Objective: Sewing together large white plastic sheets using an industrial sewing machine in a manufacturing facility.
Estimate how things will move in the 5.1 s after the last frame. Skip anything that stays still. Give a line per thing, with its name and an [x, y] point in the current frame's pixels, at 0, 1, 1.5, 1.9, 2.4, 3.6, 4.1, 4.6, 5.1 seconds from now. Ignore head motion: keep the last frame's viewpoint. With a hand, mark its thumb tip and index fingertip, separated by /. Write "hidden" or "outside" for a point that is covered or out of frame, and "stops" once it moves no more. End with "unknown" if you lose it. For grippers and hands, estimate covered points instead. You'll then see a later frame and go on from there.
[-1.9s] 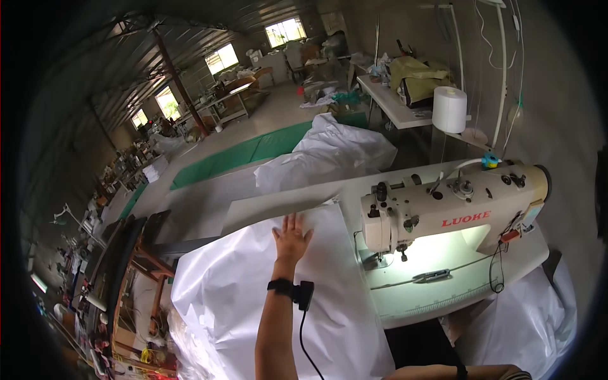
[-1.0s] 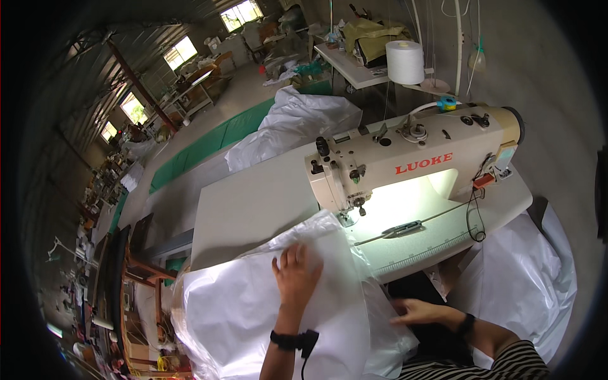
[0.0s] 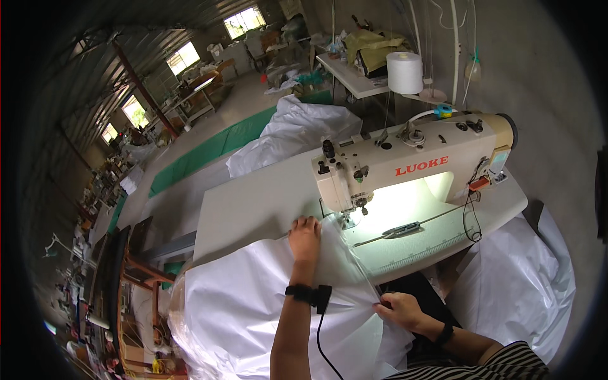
large white plastic sheet: [280, 306] [320, 310] [319, 299] [308, 293] [301, 295] [286, 290] [287, 287] stops
left hand: [318, 226]/[314, 226] [368, 245]/[371, 236] [359, 253]/[362, 247] [362, 254]/[367, 247] [351, 258]/[355, 250] [350, 247]/[347, 231] [350, 243]/[350, 229] [350, 247]/[352, 233] [346, 243]/[349, 230]
right hand: [375, 311]/[383, 308] [386, 302]/[386, 282] [382, 300]/[376, 284] [374, 292]/[377, 278] [369, 294]/[369, 272] [360, 265]/[358, 249] [367, 207]/[366, 214] [366, 207]/[364, 213] [364, 238]/[366, 238]

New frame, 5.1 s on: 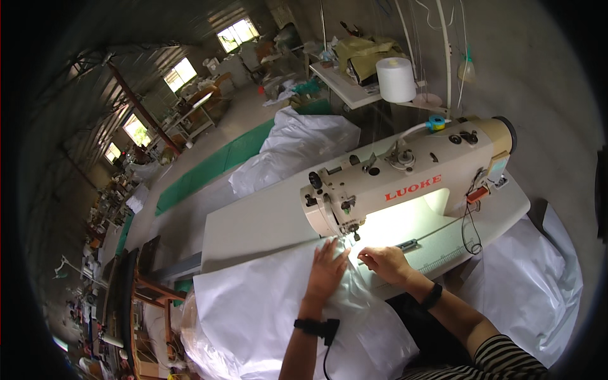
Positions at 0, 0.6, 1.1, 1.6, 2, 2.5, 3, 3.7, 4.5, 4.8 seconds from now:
large white plastic sheet: [283, 312] [312, 326] [312, 326] [317, 376] [312, 378] [305, 371] [301, 363] [289, 319] [275, 301] [276, 298]
left hand: [345, 262]/[348, 249] outside outside outside outside outside outside [374, 359]/[374, 359] [336, 271]/[337, 264] [325, 239]/[324, 232]
right hand: [362, 258]/[364, 257] [398, 351]/[398, 338] [380, 378]/[378, 372] outside outside outside outside/[370, 376] [369, 301]/[366, 284] [359, 268]/[356, 255] [364, 273]/[357, 256]

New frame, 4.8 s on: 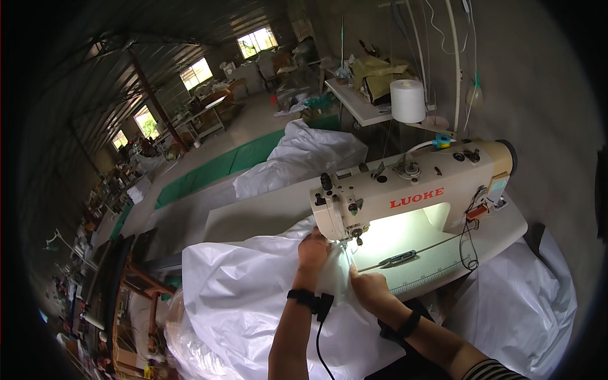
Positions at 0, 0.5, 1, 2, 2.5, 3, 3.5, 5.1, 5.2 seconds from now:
large white plastic sheet: [271, 299] [287, 290] [291, 303] [288, 300] [284, 306] [287, 304] [286, 311] stops
left hand: [325, 246]/[325, 239] [269, 316]/[259, 304] [243, 327]/[221, 314] [329, 369]/[323, 366] outside/[300, 372] outside/[283, 377] outside outside outside
right hand: [361, 282]/[356, 266] [372, 299]/[372, 280] [379, 371]/[373, 379] outside outside [363, 366]/[361, 349] outside outside/[356, 378] outside/[351, 371]

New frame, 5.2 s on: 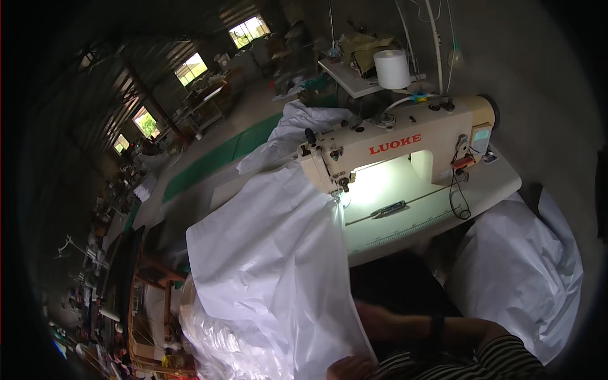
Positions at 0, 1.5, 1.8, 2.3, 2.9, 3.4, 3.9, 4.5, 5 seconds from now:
large white plastic sheet: [283, 261] [281, 246] [282, 247] [282, 247] [283, 246] [283, 242] [282, 250] [276, 245] [270, 245]
left hand: [359, 369]/[360, 369] [351, 278]/[344, 267] [344, 279]/[336, 266] [341, 273]/[331, 262] [351, 273]/[349, 275] [374, 276]/[370, 275] [348, 312]/[330, 309] [275, 283]/[270, 282] [278, 251]/[273, 254]
right hand: [354, 330]/[347, 321] [358, 276]/[367, 274] [357, 313]/[355, 311] [378, 309]/[371, 310] [369, 318]/[371, 316] [378, 253]/[359, 265] [379, 270]/[372, 253] [352, 251]/[348, 235] [350, 236]/[345, 219]

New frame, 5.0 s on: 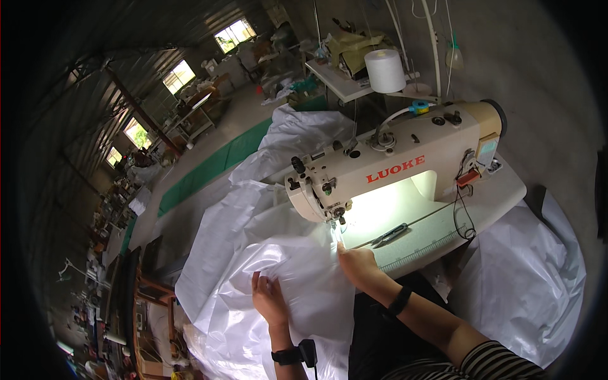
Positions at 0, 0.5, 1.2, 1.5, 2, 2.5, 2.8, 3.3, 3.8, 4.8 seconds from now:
large white plastic sheet: [266, 275] [265, 280] [239, 282] [222, 247] [254, 276] [272, 276] [267, 279] [266, 284] [276, 298] [286, 305]
left hand: [275, 281]/[270, 284] [346, 322]/[333, 306] [313, 260]/[310, 250] [310, 277]/[307, 267] [304, 364]/[293, 344] [316, 343]/[299, 326] [377, 360]/[380, 355] [192, 302]/[195, 296] [387, 367]/[388, 366] [352, 272]/[347, 250]
right hand: [349, 260]/[342, 241] [348, 265]/[348, 252] [319, 324]/[312, 321] [279, 308]/[275, 301] [320, 347]/[319, 345] [373, 345]/[370, 335] [367, 329]/[365, 326] [369, 331]/[368, 331] [387, 322]/[391, 314] [397, 320]/[396, 320]

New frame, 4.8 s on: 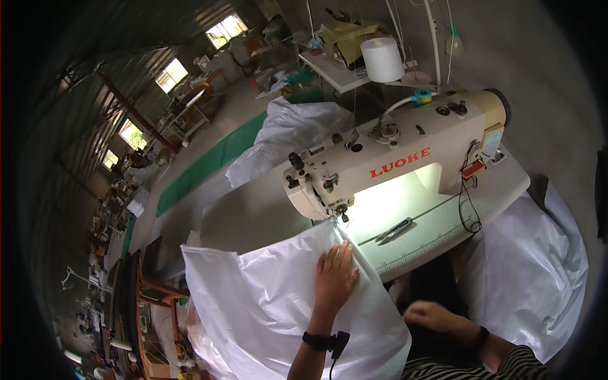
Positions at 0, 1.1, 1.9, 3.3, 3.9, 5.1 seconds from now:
large white plastic sheet: [290, 304] [286, 302] [285, 301] [286, 294] [284, 301] [279, 318]
left hand: [356, 269]/[350, 246] [343, 257]/[345, 240] [344, 258]/[343, 239] [367, 334]/[365, 324] [337, 365]/[332, 346] outside/[328, 379]
right hand: [404, 316]/[402, 316] [357, 261]/[361, 252] [350, 251]/[351, 247] [380, 281]/[386, 275] [384, 359]/[386, 354] outside

